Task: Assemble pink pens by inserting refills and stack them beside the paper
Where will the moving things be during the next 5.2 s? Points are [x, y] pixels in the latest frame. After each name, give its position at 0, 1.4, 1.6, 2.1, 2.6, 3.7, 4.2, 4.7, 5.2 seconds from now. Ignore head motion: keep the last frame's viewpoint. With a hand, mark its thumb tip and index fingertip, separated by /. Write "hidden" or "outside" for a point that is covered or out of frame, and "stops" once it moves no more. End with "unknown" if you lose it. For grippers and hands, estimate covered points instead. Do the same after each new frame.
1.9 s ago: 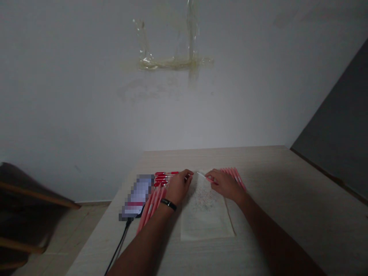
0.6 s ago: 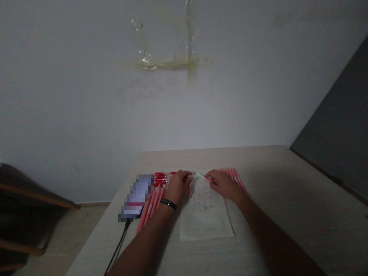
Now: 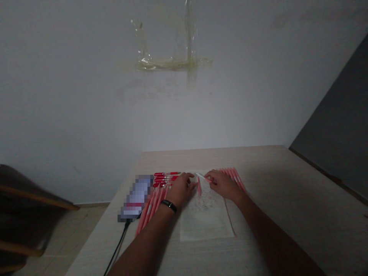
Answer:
pink pen barrel: [199, 187] [193, 180] [189, 181] [200, 183] [200, 183] [191, 183] hidden hidden hidden
short pink pen top section: [210, 181] [210, 181] [209, 181] [207, 182] [207, 180] [214, 171] [211, 176] stops
left hand: [195, 184]/[194, 178] [192, 184]/[193, 185] [192, 180]/[194, 178] [196, 187]/[200, 185] [196, 188]/[199, 186] [192, 184]/[193, 184] stops
right hand: [213, 184]/[205, 179] [214, 185]/[205, 180] [213, 185]/[204, 182] [210, 184]/[203, 184] [209, 182]/[202, 181] [216, 172]/[213, 172] [215, 179]/[209, 176] stops

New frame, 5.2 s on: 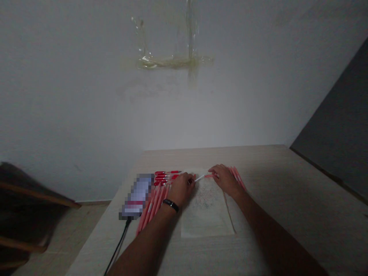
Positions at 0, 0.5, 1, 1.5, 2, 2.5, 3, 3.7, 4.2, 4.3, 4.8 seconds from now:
right hand: [216, 176]/[209, 173] [210, 177]/[208, 174] [210, 178]/[211, 178] [215, 180]/[214, 181] [215, 182]/[214, 181] [216, 177]/[215, 178] [215, 176]/[214, 176] [214, 174]/[212, 174] [209, 176]/[208, 173] [208, 181]/[207, 180] [214, 182]/[213, 182]

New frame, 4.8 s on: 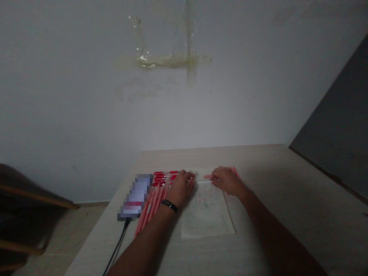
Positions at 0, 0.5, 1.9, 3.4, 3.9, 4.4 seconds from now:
pink pen barrel: [190, 180] [192, 179] [199, 180] [197, 178] stops
right hand: [214, 182]/[212, 182] [214, 184]/[212, 183] [205, 176]/[205, 175] [203, 178]/[203, 177] [201, 184]/[201, 182] [203, 180]/[205, 180]

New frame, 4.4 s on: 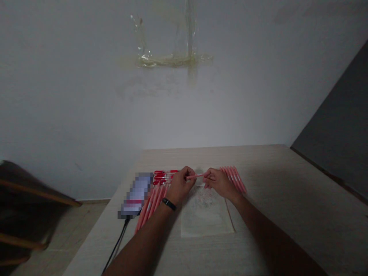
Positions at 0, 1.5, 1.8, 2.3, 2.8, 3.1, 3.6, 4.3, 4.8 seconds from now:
right hand: [202, 180]/[204, 179] [207, 182]/[203, 178] [207, 182]/[203, 180] [204, 186]/[201, 182] [203, 183]/[203, 181] [204, 183]/[204, 183] [206, 181]/[206, 181] [205, 182]/[207, 181] [211, 175]/[212, 177]

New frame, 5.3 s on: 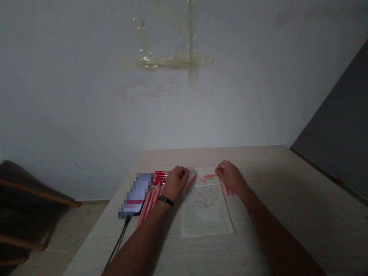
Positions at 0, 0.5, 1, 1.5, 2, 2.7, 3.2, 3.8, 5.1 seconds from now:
left hand: [188, 173]/[189, 175] [187, 174]/[188, 175] [187, 175]/[188, 175] [188, 176]/[189, 176] [189, 178]/[191, 177] [192, 180]/[195, 178] [194, 181]/[198, 181] [195, 179]/[196, 183] [197, 183]/[199, 182]
right hand: [219, 172]/[218, 174] [218, 171]/[218, 174] [218, 172]/[217, 174] [218, 172]/[217, 175] [217, 173]/[217, 175] [216, 173]/[216, 175] [207, 179]/[208, 180] [205, 180]/[206, 181] [202, 183]/[201, 181]

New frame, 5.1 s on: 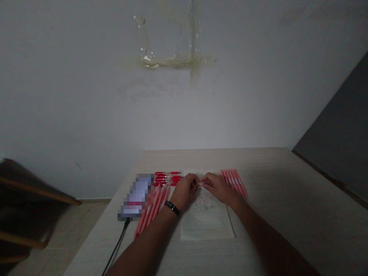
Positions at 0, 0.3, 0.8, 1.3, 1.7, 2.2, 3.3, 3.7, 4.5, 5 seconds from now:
pink pen barrel: [197, 184] [198, 183] [193, 180] [195, 181] [201, 180] [197, 177] [191, 175] [191, 175] [194, 179] [194, 180]
left hand: [197, 185]/[199, 184] [198, 186]/[199, 181] [194, 184]/[194, 178] [193, 184]/[193, 179] [194, 185]/[198, 183] [195, 183]/[197, 180] [192, 182]/[192, 179] stops
right hand: [203, 185]/[202, 184] [202, 185]/[200, 182] [206, 182]/[205, 182] [208, 181]/[207, 181] [210, 177]/[209, 176] [209, 179]/[205, 174] [208, 180]/[207, 180] [209, 180]/[207, 181] [210, 180]/[210, 182] [215, 185]/[214, 186]

